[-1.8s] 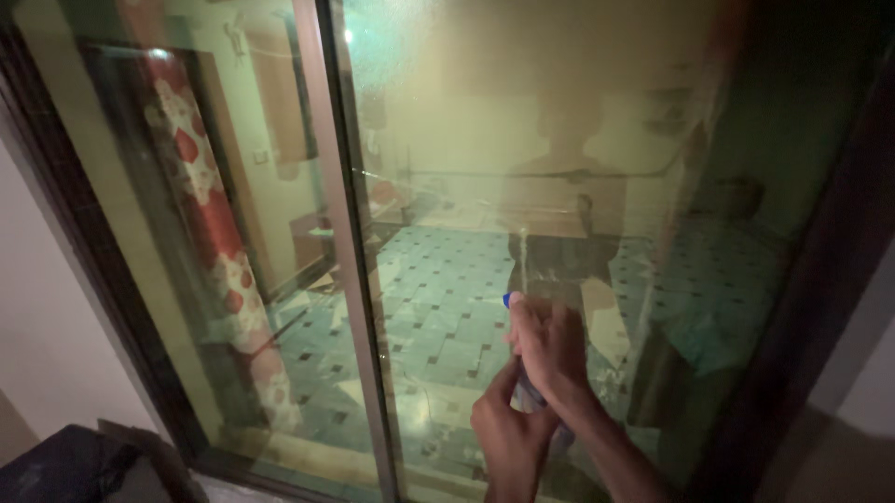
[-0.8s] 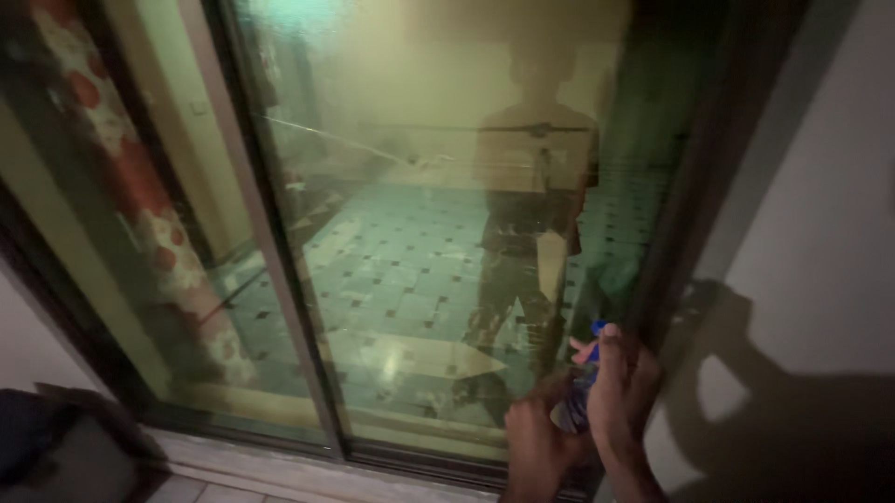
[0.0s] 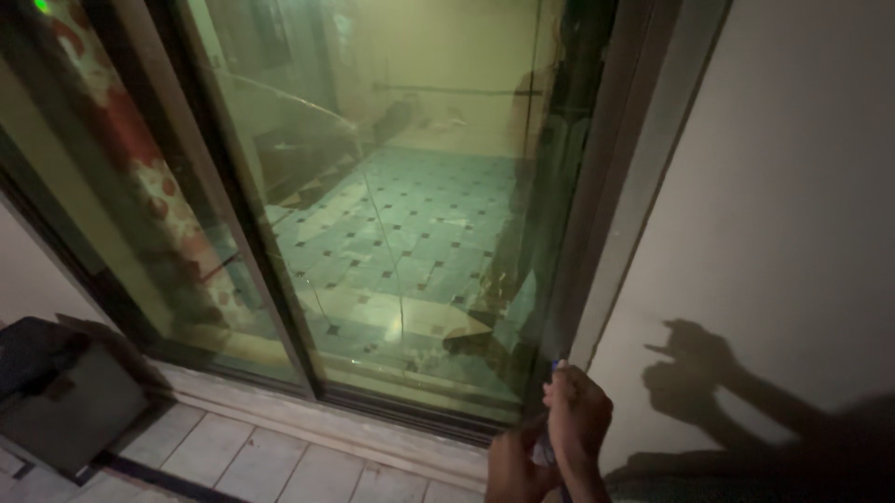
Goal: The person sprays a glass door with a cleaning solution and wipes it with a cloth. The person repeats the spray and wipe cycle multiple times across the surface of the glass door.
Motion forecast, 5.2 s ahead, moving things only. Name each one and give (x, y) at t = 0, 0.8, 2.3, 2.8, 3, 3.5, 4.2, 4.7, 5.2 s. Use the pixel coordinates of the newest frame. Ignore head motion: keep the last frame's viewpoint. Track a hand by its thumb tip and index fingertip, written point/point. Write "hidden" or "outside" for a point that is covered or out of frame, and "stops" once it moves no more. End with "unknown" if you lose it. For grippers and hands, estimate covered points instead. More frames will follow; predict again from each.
clear spray bottle with blue nozzle: (551, 440) outside (487, 432) (474, 402) (467, 390) (463, 401) (479, 471) (488, 501) outside
left hand: (572, 458)/(557, 414) outside/(558, 495) (507, 448)/(484, 406) (497, 423)/(472, 378) (488, 402)/(463, 360) (485, 403)/(463, 370) (492, 455)/(474, 444) (501, 486)/(481, 469) (537, 497)/(518, 480)
right hand: (564, 363)/(551, 388) (558, 424)/(551, 461) (495, 372)/(487, 402) (484, 339)/(475, 367) (474, 322)/(466, 351) (460, 325)/(457, 358) (457, 386)/(462, 420) (467, 412)/(472, 444) (511, 415)/(520, 445)

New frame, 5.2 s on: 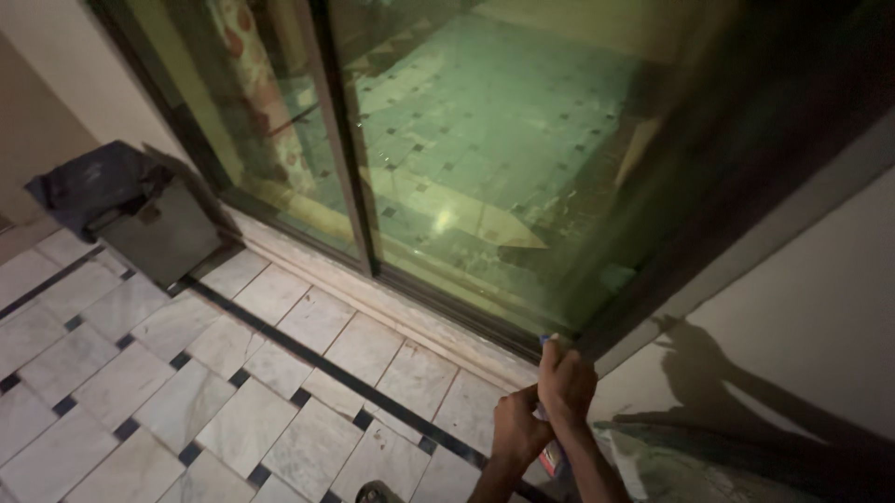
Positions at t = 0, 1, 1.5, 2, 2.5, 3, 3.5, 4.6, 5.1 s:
clear spray bottle with blue nozzle: (545, 416) (643, 115) (574, 17) (438, 105) (344, 140) (248, 54) (144, 52) (32, 97) (88, 139)
left hand: (565, 410)/(548, 391) (651, 168)/(640, 109) (609, 91)/(621, 5) (505, 164)/(516, 122) (421, 186)/(424, 153) (325, 107)/(320, 84) (207, 93)/(186, 80) (78, 127)/(70, 124) (122, 167)/(115, 161)
right hand: (555, 334)/(555, 362) outside/(657, 71) outside (559, 52)/(526, 98) (443, 119)/(430, 146) (314, 40)/(316, 76) (167, 40)/(175, 71) (43, 108)/(54, 111) (95, 150)/(107, 154)

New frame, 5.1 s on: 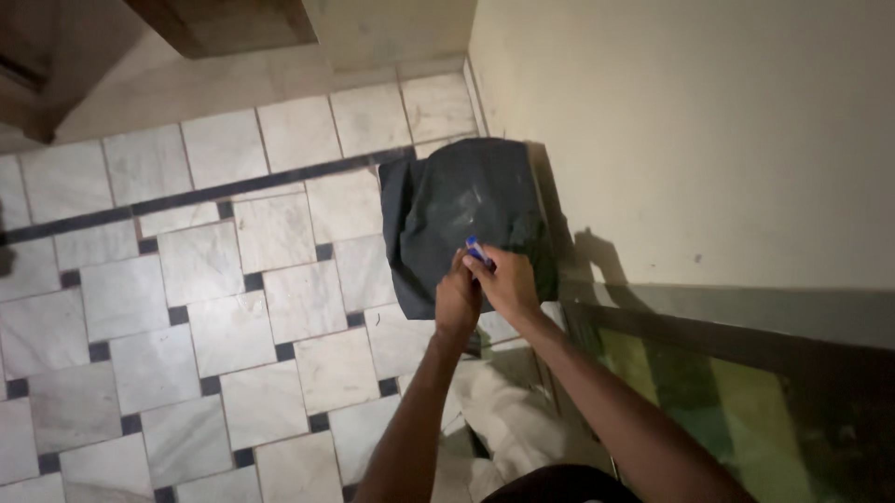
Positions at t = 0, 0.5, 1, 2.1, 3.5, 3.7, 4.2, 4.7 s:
clear spray bottle with blue nozzle: (477, 263) (470, 248) (457, 243) (519, 324) hidden hidden hidden hidden
small dark grey wiping cloth: (527, 238) (529, 253) (518, 250) (677, 350) outside outside outside outside
left hand: (475, 275)/(471, 251) (484, 260)/(457, 226) (474, 274)/(433, 244) (681, 481)/(675, 417) unknown
right hand: (464, 257)/(473, 253) (514, 230)/(519, 226) (520, 241)/(536, 223) (760, 464)/(789, 414) outside outside outside outside

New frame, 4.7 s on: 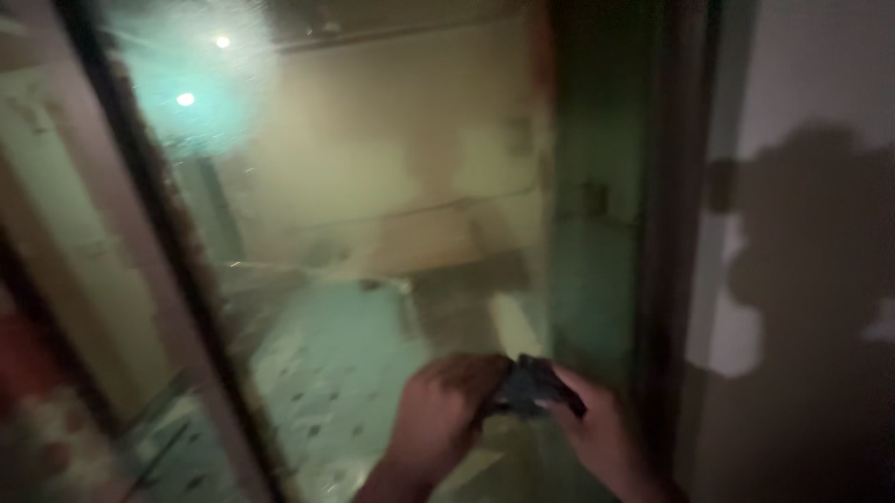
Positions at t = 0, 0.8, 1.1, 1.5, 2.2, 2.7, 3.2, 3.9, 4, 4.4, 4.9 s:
small dark grey wiping cloth: (529, 388) outside outside outside outside (544, 165) (540, 304) outside outside outside outside
left hand: (491, 404)/(507, 367) outside outside outside outside (513, 192)/(524, 168) (512, 330)/(524, 306) outside outside outside (386, 19)/outside
right hand: (550, 399)/(551, 368) outside outside outside outside (587, 192)/(563, 163) (577, 313)/(558, 298) outside outside outside outside

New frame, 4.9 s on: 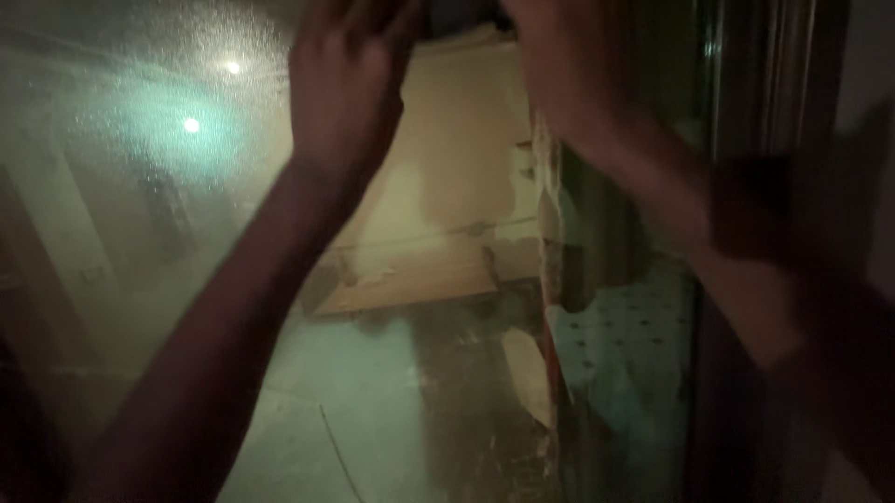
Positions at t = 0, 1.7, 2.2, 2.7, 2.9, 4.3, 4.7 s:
small dark grey wiping cloth: (461, 17) outside outside (406, 30) (439, 135) (407, 204) outside
left hand: (373, 54)/(409, 21) outside unknown
right hand: (509, 19)/outside outside unknown

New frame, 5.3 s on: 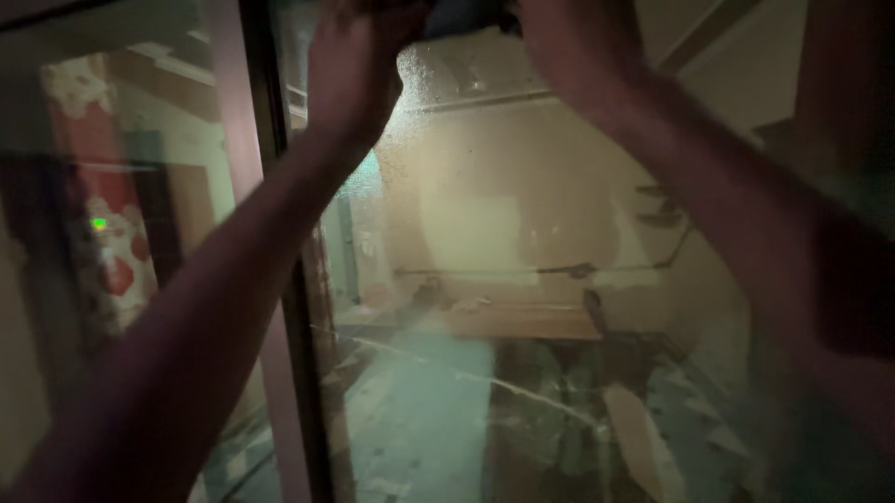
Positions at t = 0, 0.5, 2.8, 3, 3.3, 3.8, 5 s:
small dark grey wiping cloth: (464, 17) (543, 320) hidden (469, 142) (480, 327) (507, 496) outside
left hand: (413, 35)/(423, 28) (495, 341)/(510, 313) unknown
right hand: (526, 6)/(519, 10) (609, 335)/(571, 302) unknown

